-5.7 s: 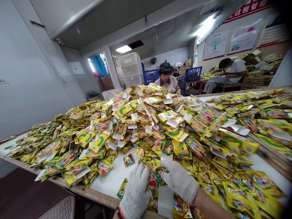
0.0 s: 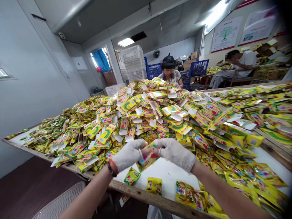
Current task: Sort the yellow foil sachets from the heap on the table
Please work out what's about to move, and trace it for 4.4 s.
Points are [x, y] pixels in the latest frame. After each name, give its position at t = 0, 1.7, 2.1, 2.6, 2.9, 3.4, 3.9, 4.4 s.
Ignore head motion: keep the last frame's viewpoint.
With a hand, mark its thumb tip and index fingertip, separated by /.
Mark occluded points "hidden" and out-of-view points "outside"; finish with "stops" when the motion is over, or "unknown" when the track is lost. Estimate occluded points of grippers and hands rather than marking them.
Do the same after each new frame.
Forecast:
yellow printed carton: hidden [141, 150] [139, 155] [137, 161] [141, 159] [150, 161] [156, 162] [150, 161]
small stack of yellow foil sachets: hidden [154, 157] [160, 151] [158, 155] [157, 154] [160, 156] hidden hidden
left hand: [150, 148]/[147, 150] [143, 147]/[144, 146] [140, 155]/[141, 152] [135, 169]/[140, 155] [143, 166]/[142, 153] [150, 165]/[151, 154] [152, 164]/[157, 151] [148, 158]/[146, 156]
right hand: [155, 151]/[159, 152] [155, 159]/[152, 155] [160, 151]/[159, 147] [159, 154]/[157, 149] [159, 153]/[157, 149] [160, 156]/[159, 154] unknown

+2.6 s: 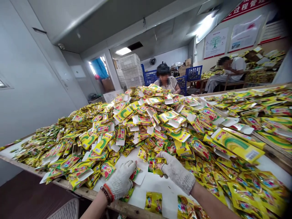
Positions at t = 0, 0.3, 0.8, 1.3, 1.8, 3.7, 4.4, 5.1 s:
yellow printed carton: [135, 173] [139, 171] [149, 173] [155, 175] [148, 174] hidden hidden hidden
handful of yellow foil sachets: hidden hidden hidden hidden hidden hidden [132, 183] [134, 176]
left hand: [132, 183]/[138, 166] [141, 179]/[140, 164] [149, 178]/[149, 164] [151, 177]/[156, 161] [146, 171]/[144, 168] [138, 145]/[135, 139] [129, 163]/[130, 159] [134, 181]/[136, 173]
right hand: [157, 165]/[155, 159] [157, 164]/[156, 159] [159, 167]/[158, 165] unknown

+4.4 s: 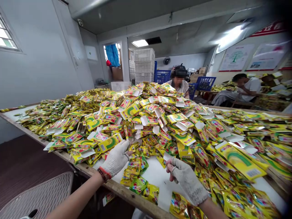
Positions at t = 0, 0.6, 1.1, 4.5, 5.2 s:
small stack of green foil sachets: hidden [154, 163] hidden [166, 164] [167, 171]
left hand: [132, 151]/[134, 148] [134, 168]/[136, 161] [149, 192]/[149, 184] [151, 162]/[147, 143] [147, 176]/[151, 160]
right hand: [167, 164]/[166, 167] [157, 163]/[158, 163] unknown

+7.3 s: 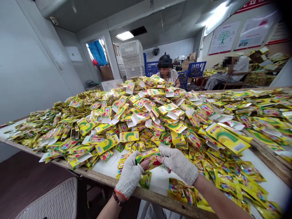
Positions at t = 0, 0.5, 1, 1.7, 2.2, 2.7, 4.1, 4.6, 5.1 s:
green and yellow foil sachets: hidden [165, 160] [163, 165] [160, 158] [158, 155] hidden [163, 158] [162, 157] hidden
left hand: [152, 158]/[148, 155] [139, 157]/[138, 162] [131, 155]/[135, 149] [131, 160]/[132, 157] [154, 147]/[155, 151] [141, 144]/[143, 137] [149, 170]/[151, 154] [150, 167]/[151, 151] [149, 168]/[153, 152]
right hand: [155, 157]/[160, 162] [195, 135]/[191, 141] [165, 167]/[161, 163] [161, 158]/[166, 159] [160, 154]/[162, 156] unknown

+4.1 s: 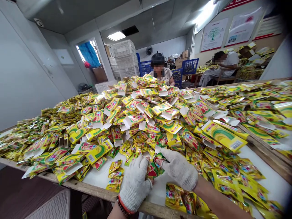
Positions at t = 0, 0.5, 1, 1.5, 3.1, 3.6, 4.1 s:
yellow printed carton: [152, 171] [150, 169] [151, 170] [146, 167] hidden hidden hidden
green foil sachet: [139, 188] [139, 188] [139, 188] [139, 188] [147, 166] [146, 162] [148, 158]
yellow printed carton: hidden hidden hidden hidden hidden [103, 151] [130, 170]
left hand: [145, 177]/[146, 159] [145, 174]/[146, 156] [144, 175]/[148, 157] [149, 168]/[146, 163] [148, 164]/[146, 166] [101, 154]/[102, 145] [127, 176]/[128, 163]
right hand: [156, 159]/[154, 150] [158, 158]/[153, 155] [162, 175]/[159, 178] [153, 165]/[159, 170] [148, 165]/[148, 156] [144, 164]/[146, 159] [147, 157]/[149, 154]

